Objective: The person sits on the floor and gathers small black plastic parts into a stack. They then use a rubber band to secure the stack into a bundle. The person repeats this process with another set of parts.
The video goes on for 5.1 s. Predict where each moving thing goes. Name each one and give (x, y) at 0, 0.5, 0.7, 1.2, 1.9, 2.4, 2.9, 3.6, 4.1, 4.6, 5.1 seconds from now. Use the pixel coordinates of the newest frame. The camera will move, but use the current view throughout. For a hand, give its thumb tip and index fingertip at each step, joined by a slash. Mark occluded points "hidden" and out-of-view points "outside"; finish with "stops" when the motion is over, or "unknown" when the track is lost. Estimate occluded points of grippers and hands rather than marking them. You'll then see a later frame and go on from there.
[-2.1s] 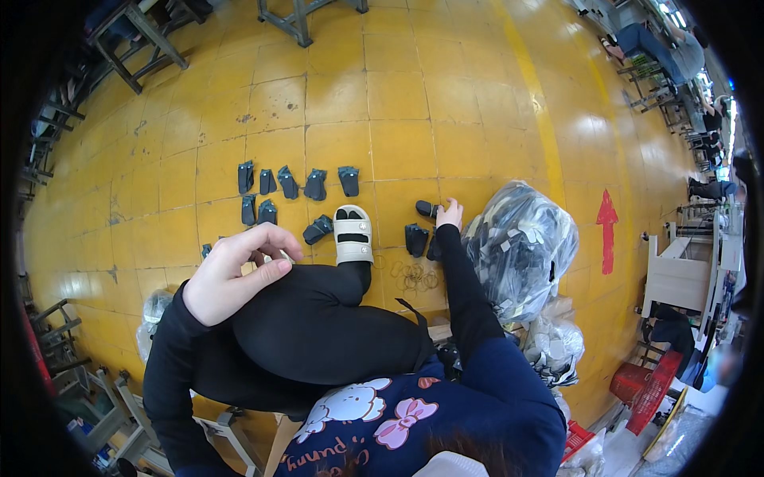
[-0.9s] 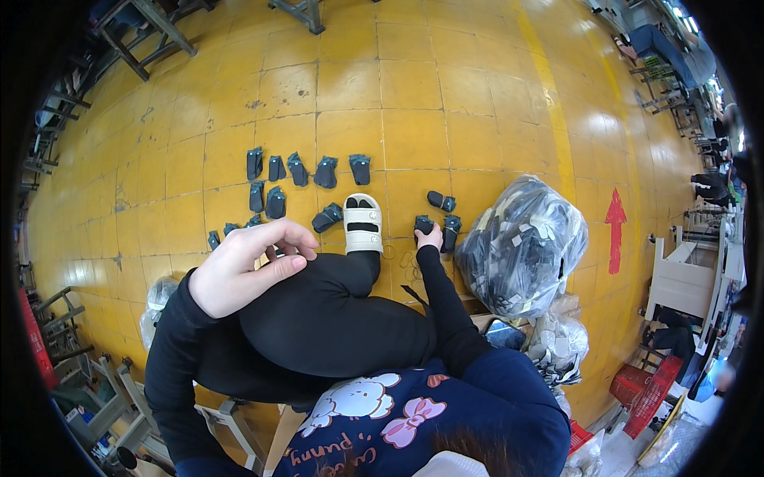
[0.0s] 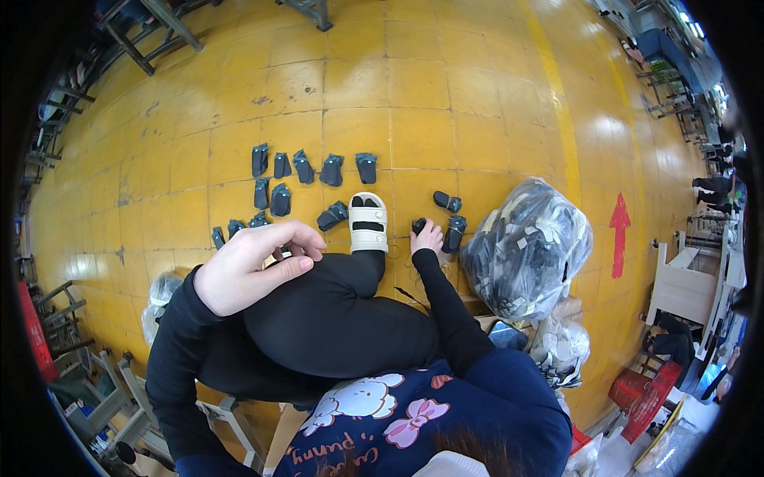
stack of black parts with teal ends: (420, 228) (420, 223) (427, 209) (288, 216) (252, 206) (251, 206) (223, 266) (139, 262) (296, 251) (432, 209) (437, 220)
yellow rubber band: hidden hidden hidden hidden hidden (400, 229) (258, 255) (241, 223) (296, 251) (434, 211) (435, 223)
left hand: (309, 262)/(317, 250) (304, 258)/(315, 243) (295, 248)/(306, 226) (302, 247)/(291, 189) (225, 196)/(267, 186) (266, 205)/(275, 169) (308, 251)/(310, 208) (266, 213)/(301, 169) (310, 260)/(304, 175) (291, 235)/(306, 201) (241, 213)/(256, 194)
right hand: (413, 235)/(429, 223) (414, 217)/(428, 211) (410, 194)/(419, 182) (306, 241)/(305, 197) (390, 260)/(394, 255) (408, 212)/(410, 214) (327, 251)/(359, 165) (402, 186)/(387, 149) (313, 259)/(324, 232) (438, 204)/(440, 205) (425, 267)/(431, 262)

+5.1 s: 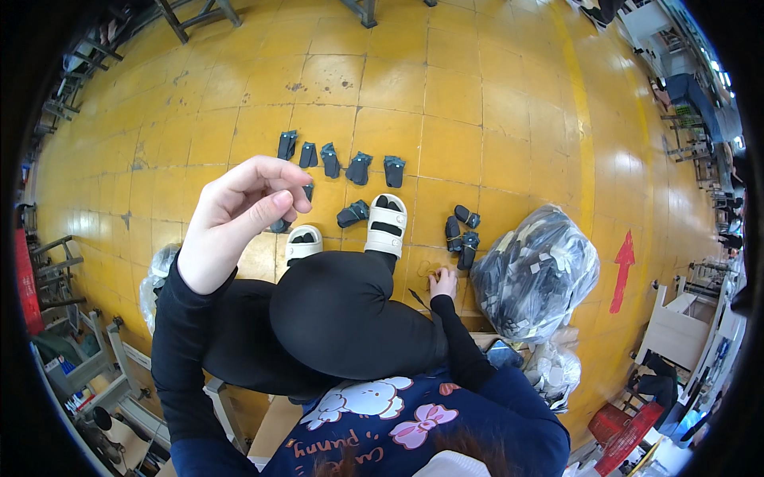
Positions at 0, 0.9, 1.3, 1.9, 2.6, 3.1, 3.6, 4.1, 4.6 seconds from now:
yellow rubber band: hidden hidden (400, 255) (415, 252) (428, 250) (399, 220) (401, 224) (412, 208) (392, 210)
left hand: (288, 201)/(305, 183) (298, 218)/(317, 205) (255, 215)/(271, 205) (347, 247)/(349, 240) (356, 191)/(363, 190) (400, 227)/(401, 232) (394, 226)/(398, 231) (390, 234)/(395, 240) (306, 203)/(296, 196)
right hand: (434, 277)/(440, 273) (384, 254)/(387, 267) (407, 253)/(400, 253) (401, 231)/(397, 206) (434, 249)/(434, 241) (402, 221)/(401, 219) (411, 210)/(408, 219) (409, 186)/(417, 174) (386, 207)/(385, 195)

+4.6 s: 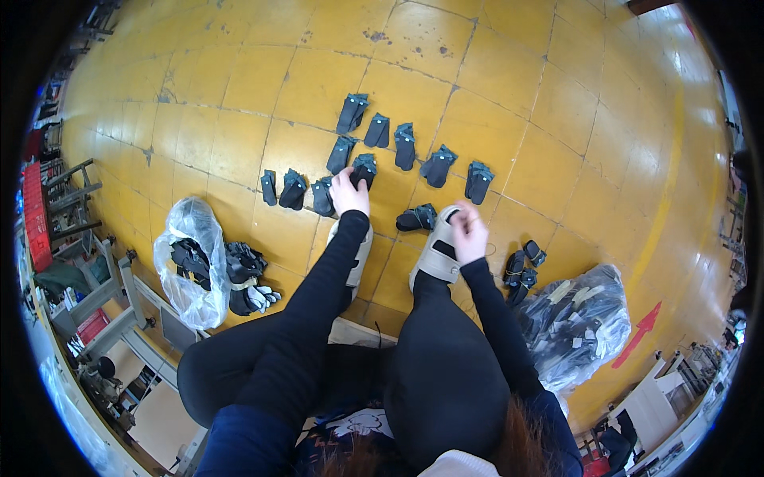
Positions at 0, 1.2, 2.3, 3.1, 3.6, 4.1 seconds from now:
stack of black parts with teal ends: (363, 172) (361, 173) (372, 172) (387, 169) (455, 199) (463, 204)
slim stack of black parts: (340, 154) (343, 151) (367, 167) (389, 169) (457, 199) (464, 203)
yellow rubber band: (461, 224) (442, 238) (443, 238) (453, 213) (482, 210) hidden
left hand: (361, 181)/(351, 170) (346, 159)/(332, 153) (375, 186)/(355, 166) (395, 181)/(382, 166) (452, 199)/(463, 190) (457, 211)/(458, 211)
right hand: (455, 219)/(458, 204) (438, 233)/(436, 228) (438, 233)/(437, 228) (442, 219)/(450, 189) (464, 212)/(475, 178) (437, 258)/(455, 203)

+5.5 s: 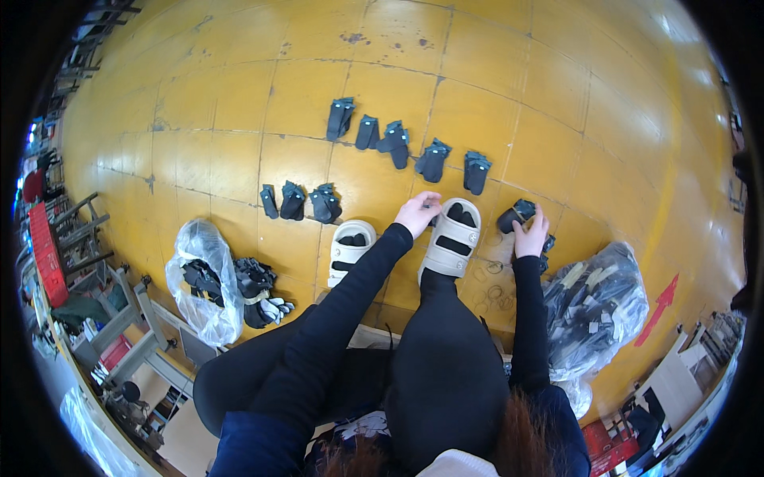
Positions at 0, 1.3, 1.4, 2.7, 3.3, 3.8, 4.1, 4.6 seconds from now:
stack of black parts with teal ends: (395, 143) (397, 144) (397, 143) (434, 156) (415, 166) (400, 173) (453, 189) (443, 176)
stack of black parts with teal ends: (432, 160) (432, 160) (432, 160) (440, 163) (416, 165) (401, 173) (454, 189) (444, 176)
yellow rubber band: hidden hidden hidden (495, 249) (497, 246) (492, 237) (492, 212) (477, 191)
left hand: (439, 207)/(438, 197) (402, 149)/(380, 150) (401, 147)/(379, 149) (445, 167)/(415, 154) (414, 181)/(400, 158) (402, 189)/(388, 164) (450, 190)/(453, 186) (445, 184)/(444, 183)
right hand: (519, 224)/(538, 205) (486, 260)/(492, 258) (487, 259)/(492, 258) (501, 230)/(502, 229) (505, 234)/(499, 222) (492, 233)/(495, 217) (468, 228)/(493, 190) (474, 222)/(477, 202)

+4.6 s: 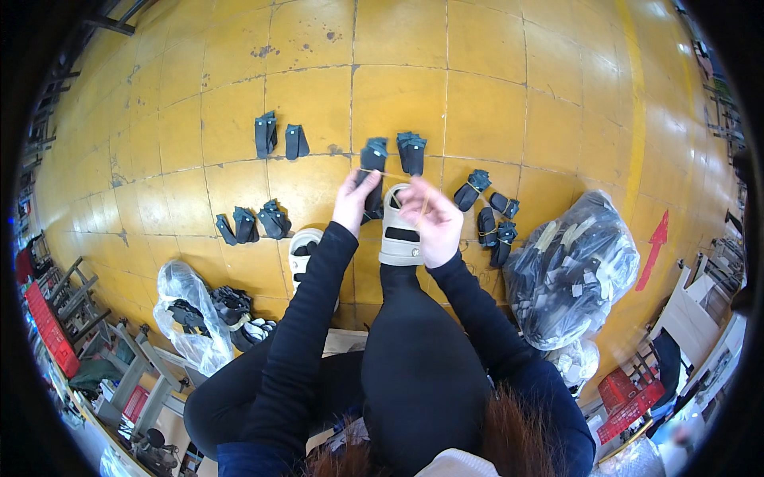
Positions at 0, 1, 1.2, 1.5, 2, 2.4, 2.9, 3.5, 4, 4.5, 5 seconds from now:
stack of black parts with teal ends: (371, 167) (475, 214) (486, 204) stops
stack of black parts with teal ends: (371, 167) (475, 214) (486, 204) stops
thin stack of black parts: (296, 142) (296, 142) (296, 142) (296, 138) (309, 138) (328, 147) (354, 146) (407, 146) (426, 150) (457, 220) (410, 165)
stack of black parts with teal ends: (412, 153) (412, 153) (412, 153) (412, 153) (412, 153) (412, 153) (412, 153) (411, 147) (427, 149) (463, 218) (416, 163)
yellow rubber band: (398, 178) (475, 216) (492, 203) (493, 205) (493, 205) (493, 205) (493, 205) (493, 205) (493, 205) hidden hidden
yellow rubber band: hidden hidden hidden hidden (450, 261) (457, 265) (475, 274) hidden hidden (480, 210) (435, 158)
left hand: (377, 175)/(378, 172) (368, 190)/(363, 175) (322, 162)/(314, 146) (314, 155)/(306, 137) (324, 150)/(320, 144) (325, 158)/(318, 146) (363, 149)/(353, 146) (424, 154)/(398, 148) (441, 160)/(425, 149) (470, 232)/(479, 206) (426, 160)/(440, 155)
right hand: (405, 210)/(406, 188) (474, 203)/(481, 198) (493, 209)/(502, 200) (456, 250)/(462, 244) (449, 263)/(453, 263) (470, 329)/(469, 319) (470, 288)/(476, 281) (543, 267)/(538, 226) (499, 220)/(517, 179) (465, 230)/(478, 184) (491, 282)/(514, 210)

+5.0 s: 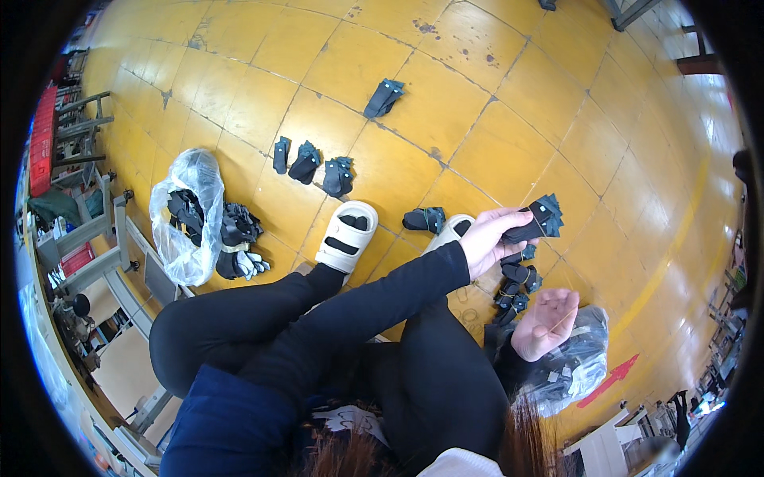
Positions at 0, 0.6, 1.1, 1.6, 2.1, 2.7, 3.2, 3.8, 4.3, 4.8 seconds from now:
thin stack of black parts: (534, 221) (541, 229) (526, 241) (536, 247) (554, 261) (539, 261) (533, 257) (524, 234) (516, 226) (522, 226)
stack of black parts with teal ends: (534, 221) (543, 229) (526, 241) (536, 247) (554, 261) (539, 261) (533, 258) (524, 234) (517, 225) (522, 226)
thin stack of black parts: (281, 155) (281, 155) (281, 155) (281, 155) (287, 149) (277, 149) (274, 149) (467, 159) (508, 224) (516, 226)
yellow rubber band: (540, 223) (538, 237) (534, 240) hidden hidden hidden hidden hidden hidden hidden
left hand: (528, 219)/(533, 219) (525, 224)/(527, 214) (517, 239)/(525, 219) (509, 269)/(530, 226) (266, 143)/(256, 145) (283, 148)/(270, 151) (280, 149)/(270, 150) (463, 145)/(472, 140) (502, 240)/(497, 205) (515, 237)/(504, 197)
right hand: (530, 337)/(570, 293) (516, 328)/(556, 284) (532, 265)/(543, 241) (537, 248)/(545, 230) (555, 258)/(552, 243) (547, 265)/(545, 251) (544, 261)/(541, 249) (516, 232)/(524, 223) (509, 238)/(511, 233) (514, 233)/(517, 224)

